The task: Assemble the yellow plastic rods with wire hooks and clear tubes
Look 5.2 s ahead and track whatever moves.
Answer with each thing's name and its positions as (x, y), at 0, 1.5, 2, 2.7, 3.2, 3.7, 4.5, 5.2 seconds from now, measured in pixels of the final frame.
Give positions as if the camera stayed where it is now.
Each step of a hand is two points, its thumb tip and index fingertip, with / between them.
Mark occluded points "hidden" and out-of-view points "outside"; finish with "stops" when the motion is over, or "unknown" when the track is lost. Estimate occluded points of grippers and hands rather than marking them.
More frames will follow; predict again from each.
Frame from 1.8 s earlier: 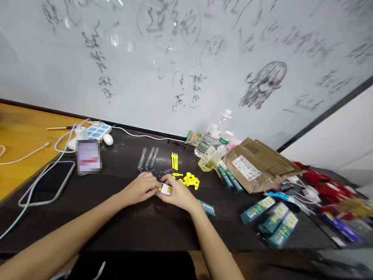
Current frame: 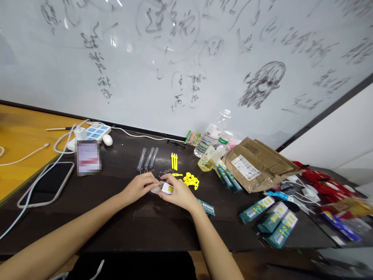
teal and white carton with yellow lettering: (186, 198) (185, 197) (184, 197) (175, 190) (176, 191) (178, 189) (172, 187) (170, 189)
left hand: (158, 184)/(162, 185) (157, 187)/(160, 188) (160, 189)/(160, 191) (152, 177)/(151, 181) (151, 181)/(155, 181) (152, 177)/(156, 168) (147, 167)/(142, 156) (143, 166)/(145, 158)
right hand: (161, 195)/(161, 180) (162, 193)/(160, 178) (155, 199)/(158, 180) (191, 204)/(193, 198) (191, 202)/(191, 198) (191, 201)/(192, 197) (186, 200)/(186, 195) (185, 201)/(184, 196)

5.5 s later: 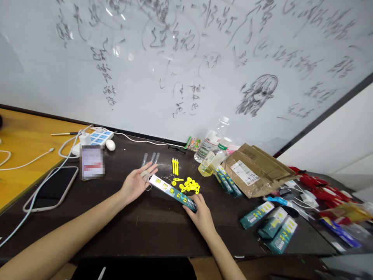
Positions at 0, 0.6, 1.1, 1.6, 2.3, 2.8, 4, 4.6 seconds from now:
teal and white carton with yellow lettering: (173, 192) (174, 192) (172, 192) (174, 193) (173, 192) (200, 179) (231, 175) (231, 175)
left hand: (143, 168)/(152, 162) (146, 168)/(155, 172) (152, 172)/(153, 174) (155, 178)/(158, 168) (160, 185)/(155, 164) (153, 181)/(151, 162) (158, 189)/(163, 173) (153, 180)/(157, 169)
right hand: (187, 206)/(187, 200) (187, 206)/(187, 201) (187, 206)/(187, 202) (187, 206)/(187, 202) (187, 206)/(188, 202) (202, 201)/(206, 198) (235, 187)/(241, 183) (235, 175)/(242, 168)

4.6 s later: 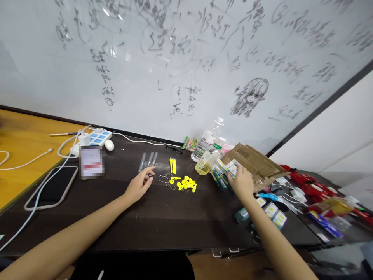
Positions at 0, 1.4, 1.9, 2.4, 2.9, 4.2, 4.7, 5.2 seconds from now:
teal and white carton with yellow lettering: (226, 173) (234, 177) stops
yellow plastic rod: (175, 166) (175, 166) (163, 185) (160, 179) stops
left hand: (151, 179)/(155, 168) (149, 179)/(155, 175) (154, 184)/(161, 179) (154, 183)/(159, 180) stops
right hand: (229, 172)/(235, 166) (173, 166)/(177, 166) (159, 182)/(159, 182) (176, 173)/(176, 180) (173, 183)/(171, 180) (167, 182)/(167, 180) (167, 182)/(168, 181) (167, 180)/(164, 179)

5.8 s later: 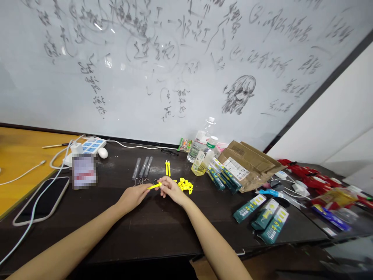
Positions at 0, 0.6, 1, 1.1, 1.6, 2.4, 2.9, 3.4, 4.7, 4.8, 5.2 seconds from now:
yellow plastic rod: (154, 187) (154, 190) (152, 188) (151, 187) (151, 186) (150, 185) (149, 184) (154, 198) stops
thin wire hook: hidden hidden hidden hidden (166, 189) (166, 189) (163, 191) (160, 198) (159, 199) (159, 198) hidden
left hand: (148, 191)/(153, 187) (150, 193)/(154, 190) (150, 192)/(154, 188) (150, 191)/(153, 184) (149, 189)/(150, 191) (149, 188)/(150, 189) (146, 189)/(152, 183) (153, 202)/(153, 200) (148, 201)/(148, 203) (149, 200)/(149, 201) (151, 198)/(149, 201)
right hand: (160, 186)/(159, 183) (159, 187)/(159, 188) (158, 185)/(157, 185) (163, 181)/(161, 180) (175, 179)/(172, 179) (177, 190)/(177, 188) (166, 192)/(166, 192) (161, 200)/(160, 200) (158, 204)/(160, 201) stops

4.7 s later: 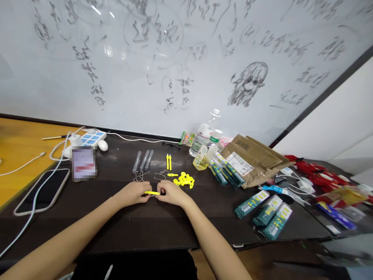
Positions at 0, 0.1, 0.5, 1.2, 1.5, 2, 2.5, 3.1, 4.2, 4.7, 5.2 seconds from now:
yellow plastic rod: (152, 193) (152, 192) (153, 193) (147, 181) (148, 182) (147, 183) (150, 184) (147, 183) (148, 187) (149, 188) (147, 186)
thin wire hook: (159, 194) (159, 193) hidden hidden hidden (156, 178) (157, 179) (155, 181) (153, 186) stops
left hand: (147, 195)/(147, 198) (149, 194)/(149, 195) (151, 193)/(149, 195) (148, 183)/(145, 188) (151, 184)/(146, 191) (149, 184)/(146, 189) (152, 189)/(153, 189) (151, 185)/(150, 188) (150, 190)/(147, 191) (150, 190)/(146, 193) (150, 189)/(147, 189)
right hand: (158, 198)/(160, 195) (156, 198)/(160, 194) (158, 197)/(157, 195) (157, 186)/(157, 178) (153, 187)/(153, 188) (159, 180)/(161, 182) (152, 187)/(156, 186) (155, 184)/(158, 186) (155, 187)/(157, 190) stops

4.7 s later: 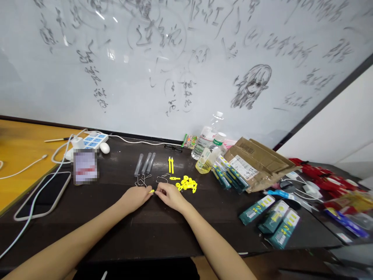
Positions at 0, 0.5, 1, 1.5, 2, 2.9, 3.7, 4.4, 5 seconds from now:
yellow plastic rod: (152, 191) (149, 189) (152, 191) (151, 191) (152, 191) (149, 190) (150, 192) (150, 186) (147, 181)
left hand: (152, 194)/(148, 196) (152, 192)/(149, 192) (152, 193)/(148, 194) (152, 192)/(146, 194) (148, 192)/(146, 196) (156, 192)/(148, 197) (156, 193)/(150, 199) (148, 184)/(149, 174) (149, 181)/(151, 182)

